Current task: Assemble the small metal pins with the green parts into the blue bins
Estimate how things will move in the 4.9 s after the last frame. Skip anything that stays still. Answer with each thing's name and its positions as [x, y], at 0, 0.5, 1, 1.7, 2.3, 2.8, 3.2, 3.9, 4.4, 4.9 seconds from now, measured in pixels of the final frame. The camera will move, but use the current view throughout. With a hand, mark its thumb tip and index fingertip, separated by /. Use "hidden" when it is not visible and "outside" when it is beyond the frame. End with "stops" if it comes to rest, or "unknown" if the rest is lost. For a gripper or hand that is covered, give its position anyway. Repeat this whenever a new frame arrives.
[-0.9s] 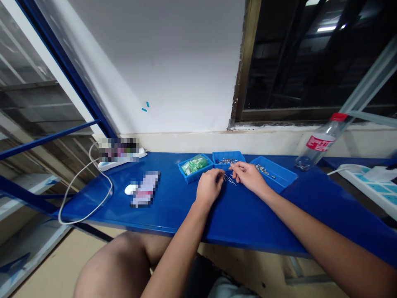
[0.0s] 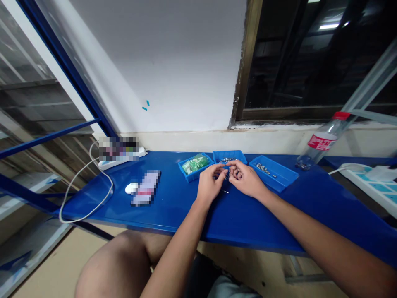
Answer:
small metal pin: [228, 169] [226, 171] [225, 173] [226, 171] [235, 158] hidden hidden hidden hidden hidden
left hand: [227, 172]/[227, 168] [225, 174]/[225, 169] [225, 178]/[225, 172] [225, 169]/[218, 162] [232, 185]/[235, 180] [225, 181]/[231, 180] [221, 179]/[227, 174] [223, 171]/[225, 166] [226, 172]/[226, 165] [226, 176]/[223, 161]
right hand: [230, 176]/[227, 168] [227, 176]/[225, 172] [228, 175]/[228, 176] [225, 175]/[224, 178] [232, 162]/[232, 168] [231, 163]/[231, 170] [230, 169]/[230, 171] [233, 169]/[231, 166] [230, 172]/[230, 169] [229, 174]/[228, 176]

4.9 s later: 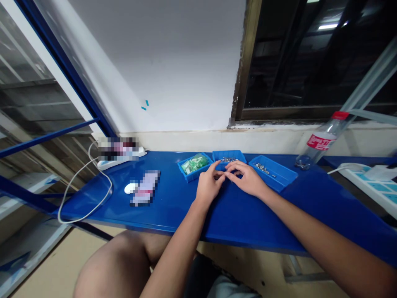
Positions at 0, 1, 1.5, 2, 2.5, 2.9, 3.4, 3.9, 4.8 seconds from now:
small metal pin: [225, 172] [233, 160] hidden hidden hidden hidden hidden hidden hidden
left hand: [225, 176]/[223, 161] [225, 171]/[226, 162] [221, 171]/[225, 169] [219, 170]/[223, 167] [220, 171]/[223, 169] [226, 178]/[225, 165] [225, 172]/[221, 159] [227, 174]/[226, 167] [223, 169]/[217, 157]
right hand: [228, 173]/[228, 175] [231, 165]/[228, 168] [231, 161]/[231, 170] [229, 178]/[223, 178] [233, 175]/[222, 170] [230, 171]/[227, 169] [229, 174]/[225, 166] [228, 176]/[226, 172] [229, 172]/[227, 178]

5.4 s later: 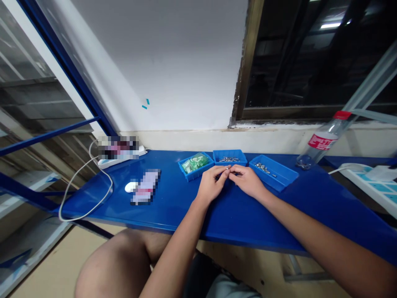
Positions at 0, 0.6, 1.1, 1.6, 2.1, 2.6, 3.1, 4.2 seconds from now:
small metal pin: [229, 168] [229, 168] [232, 158] hidden hidden hidden hidden hidden
left hand: [229, 171]/[234, 170] [228, 173]/[233, 169] [219, 172]/[223, 171] [217, 174]/[222, 172] [219, 174]/[222, 173] [254, 199]/[266, 204] unknown
right hand: [228, 173]/[226, 176] [229, 172]/[228, 173] [234, 159]/[233, 167] [238, 172]/[232, 171] [238, 173]/[232, 173] [238, 171]/[230, 169] [237, 173]/[230, 172] [231, 172]/[227, 170]

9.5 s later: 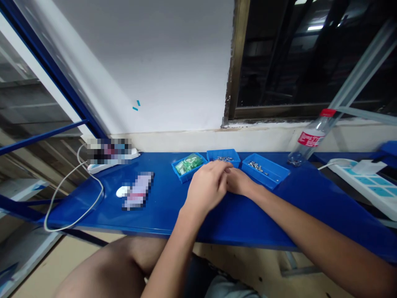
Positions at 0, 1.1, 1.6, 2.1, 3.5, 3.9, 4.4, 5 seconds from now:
left hand: [223, 182]/[235, 176] [215, 173]/[220, 166] [216, 171]/[221, 167] [220, 171]/[223, 169] [219, 169]/[216, 158] [213, 173]/[217, 168] [210, 178]/[218, 175] [216, 173]/[218, 169]

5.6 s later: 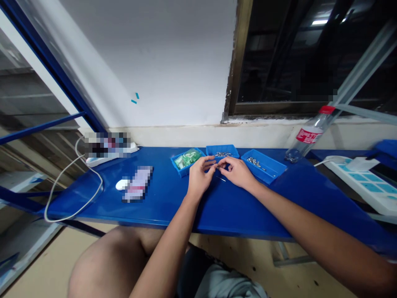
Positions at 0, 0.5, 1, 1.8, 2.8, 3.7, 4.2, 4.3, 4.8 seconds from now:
small metal pin: [216, 165] [220, 157] [220, 164] [218, 167] [220, 164] hidden hidden hidden hidden
left hand: [217, 166]/[215, 159] [216, 165]/[218, 163] [219, 166]/[219, 160] [218, 171]/[216, 158] [219, 166]/[217, 156] [213, 174]/[217, 171] [212, 172]/[215, 167] [212, 170]/[215, 165] [214, 166]/[215, 157]
right hand: [220, 168]/[218, 167] [223, 162]/[219, 152] [221, 166]/[216, 158] [219, 168]/[219, 168] [218, 167]/[220, 166] [222, 159]/[223, 166] [222, 171]/[216, 168] [222, 169]/[217, 165] [221, 169]/[215, 162]

